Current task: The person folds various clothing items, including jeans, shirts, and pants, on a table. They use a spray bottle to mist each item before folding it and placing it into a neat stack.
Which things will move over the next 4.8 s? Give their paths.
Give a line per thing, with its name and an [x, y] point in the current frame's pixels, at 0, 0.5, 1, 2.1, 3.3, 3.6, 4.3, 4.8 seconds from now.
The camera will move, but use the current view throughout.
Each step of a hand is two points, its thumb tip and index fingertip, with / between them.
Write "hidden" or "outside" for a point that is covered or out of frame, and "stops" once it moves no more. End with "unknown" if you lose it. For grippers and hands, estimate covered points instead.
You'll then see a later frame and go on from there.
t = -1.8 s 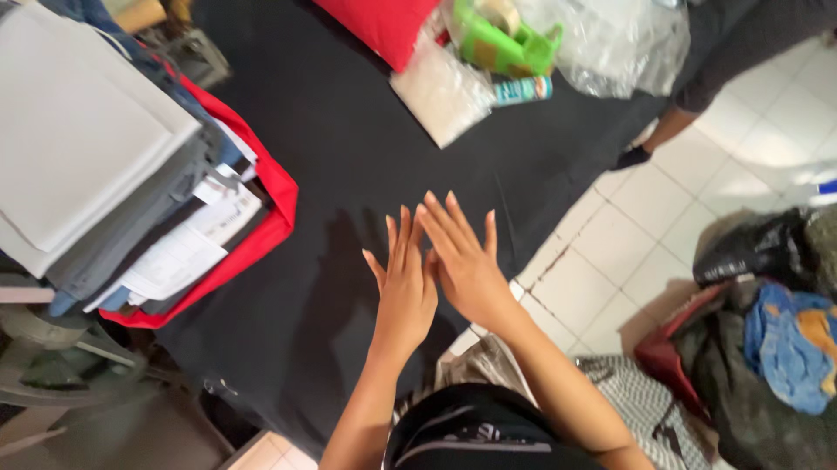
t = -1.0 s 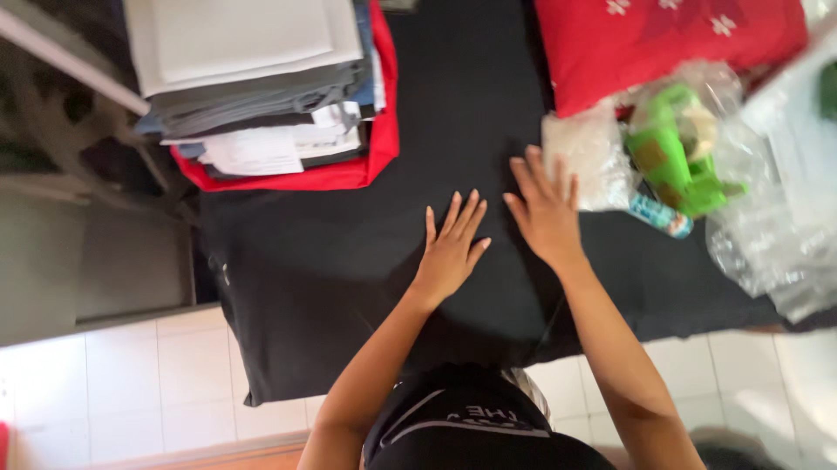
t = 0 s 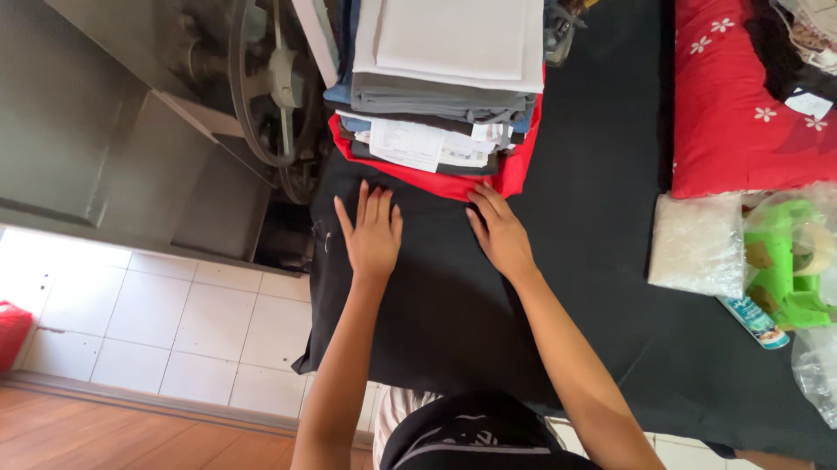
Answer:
folded white and gray clothes: [451, 39] [451, 39] [451, 39] [451, 39] [460, 28] [465, 30] [478, 15] [564, 52]
left hand: [395, 206]/[387, 188] [392, 195]/[388, 173] [372, 182]/[374, 169] [372, 153]/[374, 125] [364, 122]/[366, 92] [344, 68]/[369, 56] [390, 32]/[396, 55] [487, 88]/[469, 35]
right hand: [468, 211]/[469, 194] [474, 208]/[479, 188] [476, 191]/[480, 179] [521, 167]/[507, 162] [442, 164]/[429, 144] [462, 139]/[443, 120] [585, 51]/[536, 81] [616, 115]/[639, 83]

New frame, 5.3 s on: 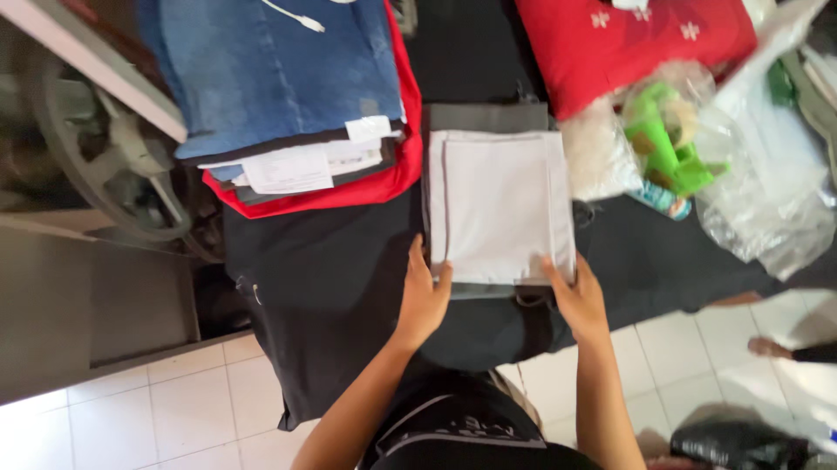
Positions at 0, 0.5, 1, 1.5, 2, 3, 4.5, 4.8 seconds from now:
folded white and gray clothes: [497, 204] [501, 215] [527, 178] [480, 37] [487, 48] stops
left hand: [448, 263]/[420, 235] [472, 237]/[433, 215] [522, 220]/[497, 187] [482, 77]/[432, 49] [492, 93]/[449, 63] [494, 82]/[475, 51] [374, 233]/[369, 214] [275, 226]/[252, 210]
right hand: [548, 262]/[561, 250] [549, 236]/[579, 229] [578, 220]/[591, 189] [531, 71]/[566, 24] [544, 75]/[553, 37] [511, 84]/[515, 50] [428, 206]/[413, 193] [318, 182]/[320, 176]

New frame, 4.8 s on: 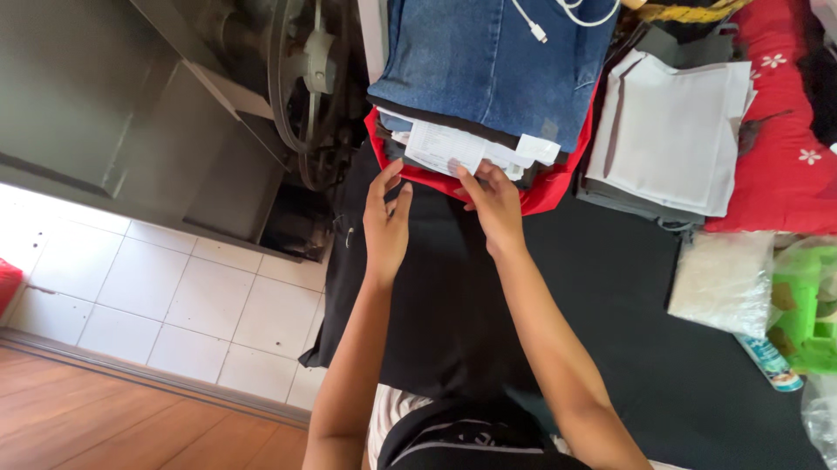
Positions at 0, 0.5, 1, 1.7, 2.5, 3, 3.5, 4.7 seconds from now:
paper receipt: [445, 148] [436, 146] [436, 141] [451, 132] [442, 144] [450, 132] [453, 143] [652, 231]
folded blue jeans: [494, 63] [494, 63] [494, 63] [490, 35] [479, 57] [493, 44] [492, 46] [470, 62]
left hand: [408, 187]/[398, 163] [419, 159]/[417, 162] [408, 144]/[398, 125] [404, 137]/[413, 118] [404, 142]/[410, 128] [393, 121]/[408, 111] [429, 141]/[420, 123] [592, 287]/[585, 262]
right hand: [464, 172]/[466, 166] [456, 162]/[454, 175] [538, 151]/[520, 146] [586, 97]/[568, 89] [566, 133]/[542, 135] [609, 84]/[578, 95] [598, 104]/[566, 115] [663, 256]/[670, 242]

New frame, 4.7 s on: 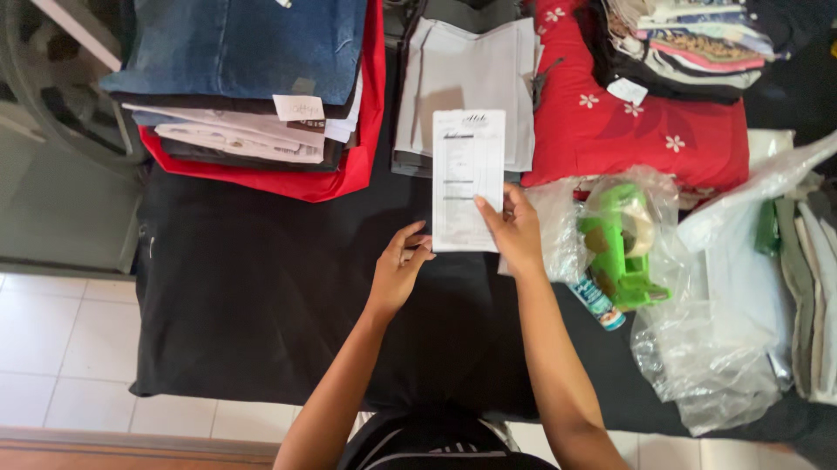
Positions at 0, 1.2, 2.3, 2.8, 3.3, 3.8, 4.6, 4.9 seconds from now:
paper receipt: [468, 180] [466, 98] stops
small white paper label: [298, 107] [298, 107] [393, 95] [372, 178] [156, 210] [164, 236] [191, 215] [191, 215]
folded blue jeans: [242, 46] [242, 46] [242, 46] [242, 46] [242, 46] [242, 46] [285, 21] [287, 7]
left hand: [429, 244]/[423, 222] [240, 121]/[244, 100] [270, 134]/[289, 91] [247, 160]/[255, 102] [41, 251]/[30, 222] [96, 210]/[99, 186] [216, 129]/[228, 116] [192, 73]/[207, 90]
right hand: [479, 200]/[487, 187] [301, 120]/[328, 83] [395, 110]/[387, 106] [366, 195]/[366, 190] [187, 220]/[172, 197] [165, 265]/[174, 226] [382, 92]/[370, 103] [357, 75]/[372, 52]

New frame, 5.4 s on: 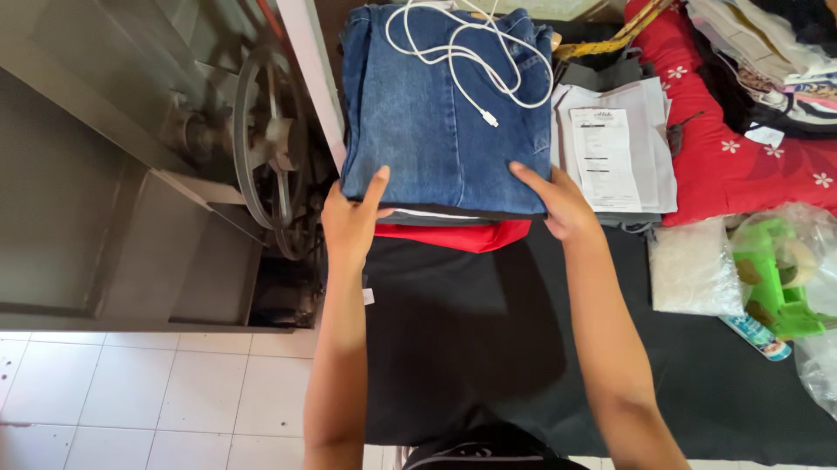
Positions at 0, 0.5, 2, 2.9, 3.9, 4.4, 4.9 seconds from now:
folded blue jeans: [450, 115] [500, 165] [532, 312] [532, 312] [533, 325] [521, 308] [524, 324]
white charging cable: [471, 55] [471, 55] [521, 272] [573, 21] hidden hidden hidden
left hand: [379, 170]/[368, 174] [421, 255]/[414, 234] [488, 360]/[477, 329] [554, 138]/[540, 85] [484, 368]/[434, 329] [461, 363]/[436, 335] [461, 434]/[441, 423]
right hand: [518, 172]/[516, 160] [569, 239]/[577, 208] [516, 297]/[537, 258] [585, 1]/outside [606, 383]/[655, 358] [597, 377]/[612, 361] [601, 410]/[628, 386]

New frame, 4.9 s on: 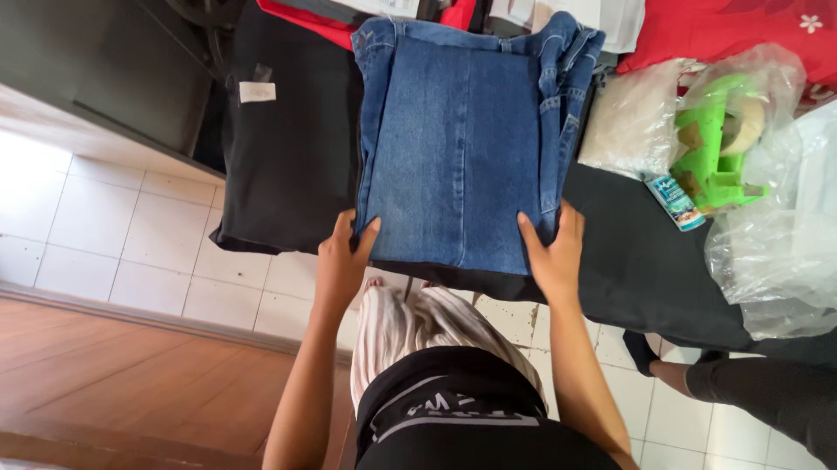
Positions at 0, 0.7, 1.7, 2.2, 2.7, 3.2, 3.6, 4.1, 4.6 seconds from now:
small teal spray bottle: [675, 201] [675, 201] [632, 209] [583, 257] [565, 278] [516, 247] [517, 137] [540, 151] [499, 197]
left hand: [377, 226]/[361, 220] [390, 193]/[362, 167] [515, 193]/[519, 157] [489, 293]/[514, 236] [463, 274]/[491, 246] [459, 191]/[458, 151] [412, 190]/[390, 145] [407, 198]/[390, 154] [393, 192]/[387, 150]
right hand: [523, 217]/[554, 195] [539, 225]/[578, 205] [635, 207]/[659, 199] [628, 230]/[618, 190] [587, 254]/[584, 216] [501, 216]/[539, 174] [505, 132]/[514, 95] [529, 146]/[542, 113] [487, 192]/[494, 160]

